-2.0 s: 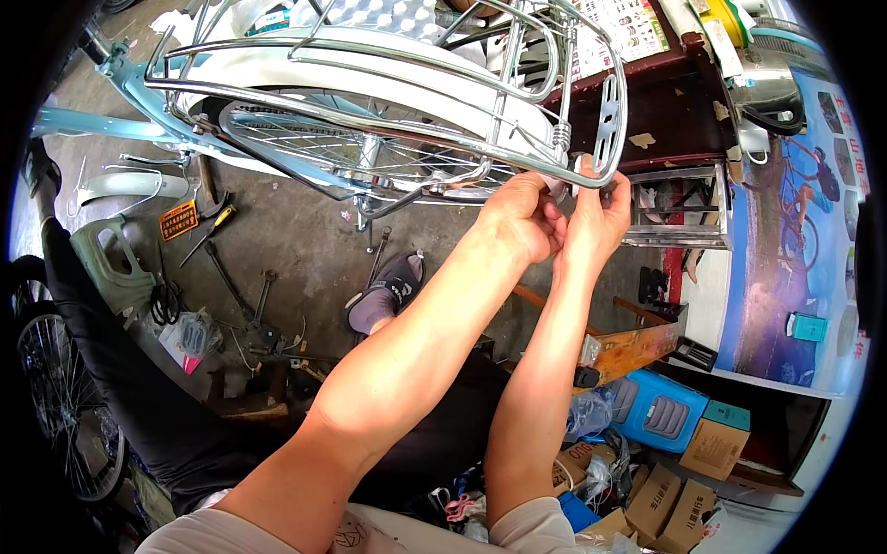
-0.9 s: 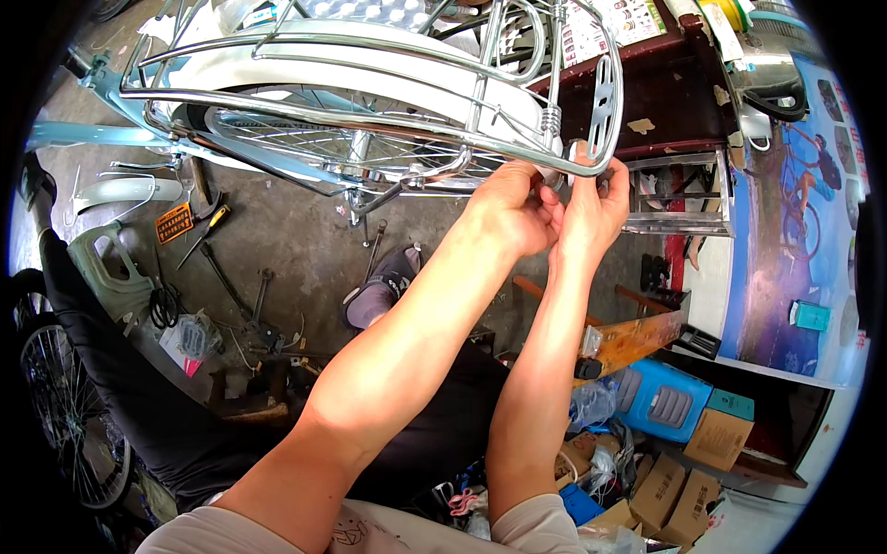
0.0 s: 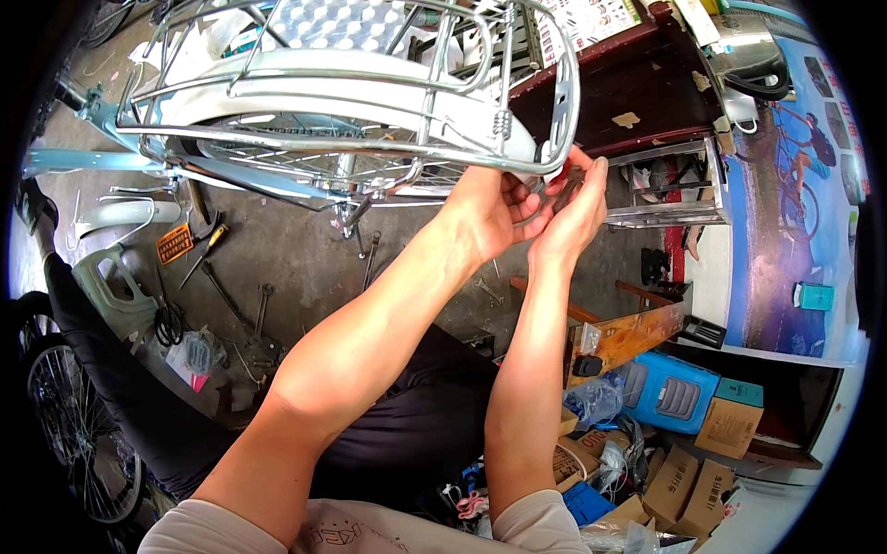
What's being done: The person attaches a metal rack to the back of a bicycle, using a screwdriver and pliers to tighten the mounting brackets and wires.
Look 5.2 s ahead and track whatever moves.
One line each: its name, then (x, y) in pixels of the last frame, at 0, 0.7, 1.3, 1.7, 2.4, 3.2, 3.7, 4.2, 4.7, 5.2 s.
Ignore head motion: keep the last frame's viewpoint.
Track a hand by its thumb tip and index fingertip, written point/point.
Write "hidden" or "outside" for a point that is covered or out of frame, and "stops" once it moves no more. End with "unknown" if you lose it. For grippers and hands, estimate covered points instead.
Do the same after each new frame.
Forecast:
small metal wrench: (553, 198) (559, 193) (570, 187) (529, 243) (489, 216) (519, 183) (530, 185) (480, 247) (447, 276) (468, 251)
left hand: (518, 147)/(530, 169) (513, 149)/(541, 175) (450, 222)/(470, 224) (493, 271)/(497, 252) (472, 246)/(477, 237) (493, 197)/(504, 206) (517, 207)/(524, 193) (462, 278)/(474, 264) (433, 292)/(446, 283) (450, 285)/(466, 277)
right hand: (604, 164)/(563, 147) (617, 176)/(559, 143) (619, 171)/(581, 146) (590, 207)/(564, 194) (594, 159)/(592, 146) (582, 151)/(587, 134) (581, 147)/(578, 136) (582, 145)/(588, 131) (604, 154)/(590, 138) (614, 144)/(590, 138)

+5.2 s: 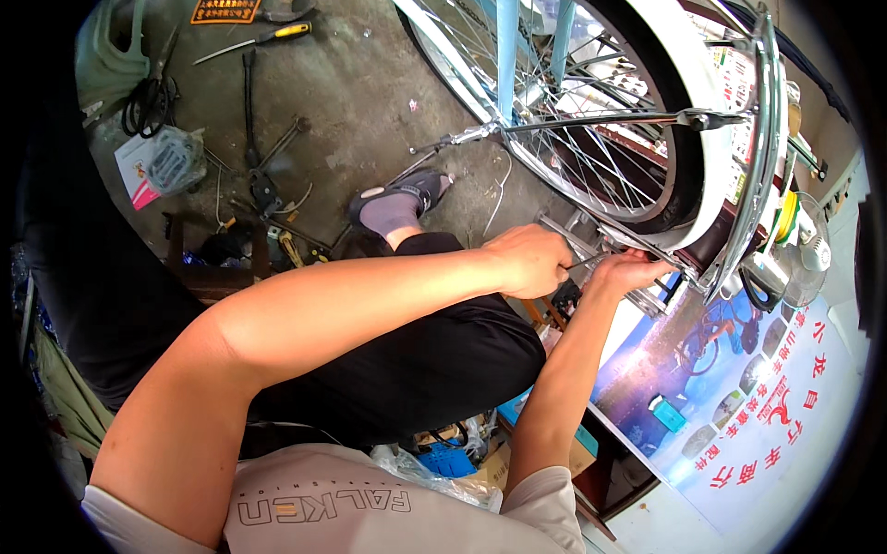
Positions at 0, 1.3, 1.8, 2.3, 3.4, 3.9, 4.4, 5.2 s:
small metal wrench: (585, 262) (645, 258) (644, 258) (643, 257) (639, 257) (646, 253) stops
left hand: (560, 276)/(560, 271) (624, 261)/(621, 264) (619, 265)/(615, 264) (618, 269)/(614, 272) (612, 263)/(622, 260) (617, 268)/(614, 268) (623, 261)/(616, 262) (624, 266)/(619, 264)

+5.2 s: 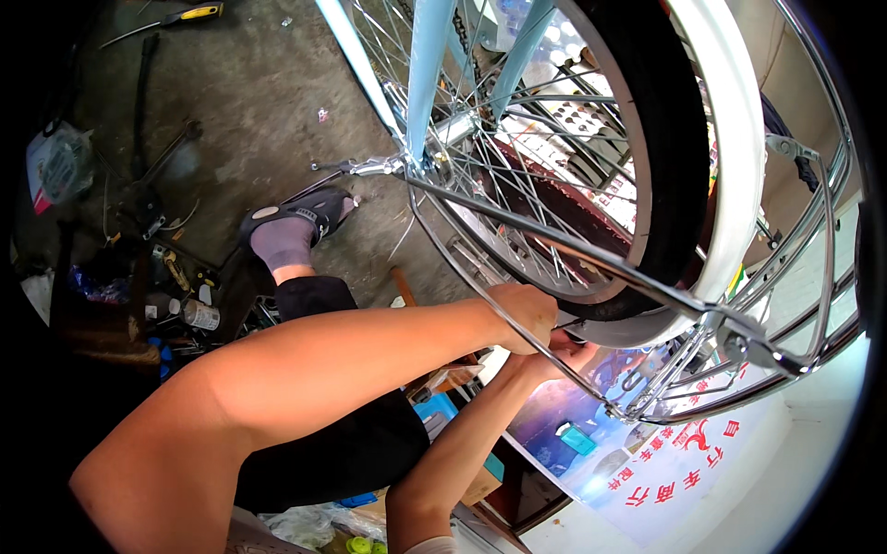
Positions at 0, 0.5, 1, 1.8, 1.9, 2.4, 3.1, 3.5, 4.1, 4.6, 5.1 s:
left hand: (538, 336)/(532, 330) (542, 349)/(528, 340) (528, 331)/(522, 330) (499, 297)/(508, 291) (498, 293)/(506, 289) (519, 296)/(522, 292) (518, 315)/(517, 316) (523, 310)/(523, 315) (526, 312)/(513, 317) (468, 297)/(467, 291) (527, 314)/(519, 316)
right hand: (597, 340)/(595, 320) (593, 340)/(593, 319) (597, 333)/(595, 307) (575, 317)/(574, 294) (569, 314)/(567, 291) (578, 325)/(573, 295) (572, 320)/(571, 294) (574, 319)/(573, 294) (570, 324)/(567, 299) (575, 332)/(568, 302) (581, 323)/(581, 298)

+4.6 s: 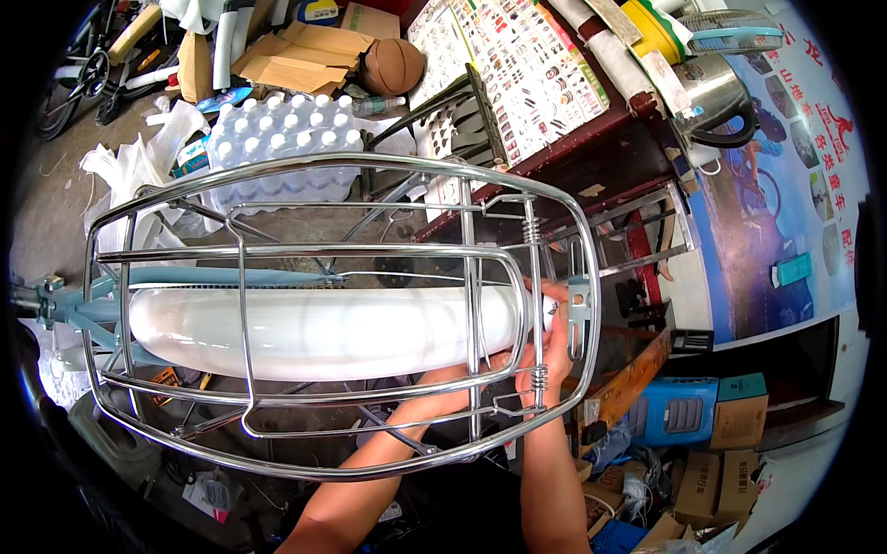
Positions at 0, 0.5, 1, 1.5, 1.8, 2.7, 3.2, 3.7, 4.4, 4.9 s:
small metal wrench: hidden hidden hidden hidden hidden hidden (519, 338) (529, 320) (520, 329) (525, 323)
left hand: (496, 363)/(500, 354) (503, 350)/(514, 351) (518, 348)/(521, 352) (509, 346)/(519, 355) (505, 349)/(514, 354) (513, 344)/(523, 356) (512, 347)/(514, 363) (523, 334)/(527, 325) (511, 354)/(522, 362) (500, 354)/(514, 359)
right hand: (561, 312)/(541, 291) (565, 295)/(545, 274) (572, 296)/(550, 269) (574, 290)/(549, 268) (570, 294)/(549, 263) (574, 294)/(553, 263) (576, 294)/(557, 265) (579, 292)/(557, 265) (579, 290)/(555, 263) (577, 286)/(561, 256)

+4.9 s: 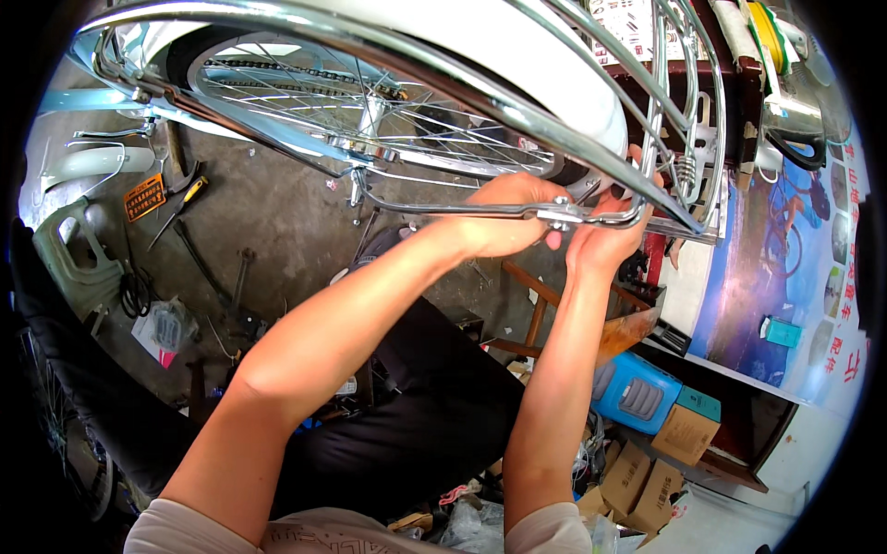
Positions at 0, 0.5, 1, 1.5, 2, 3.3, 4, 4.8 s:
left hand: (550, 218)/(560, 230) (564, 215)/(572, 234) (570, 216)/(575, 217) (569, 207)/(571, 229) (557, 219)/(573, 235) (573, 197)/(571, 226) (575, 211)/(567, 232) (569, 204)/(569, 226)

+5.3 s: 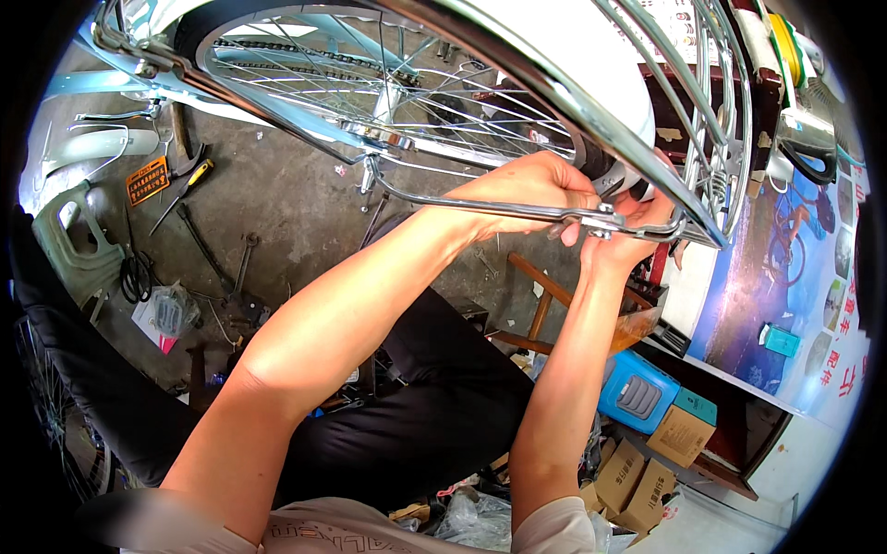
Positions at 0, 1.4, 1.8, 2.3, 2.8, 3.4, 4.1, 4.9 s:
left hand: (596, 205)/(584, 232) (594, 210)/(581, 233) (595, 208)/(593, 217) (579, 213)/(582, 218) (596, 198)/(586, 222) (585, 212)/(591, 219) (592, 207)/(588, 225) (599, 199)/(596, 223)

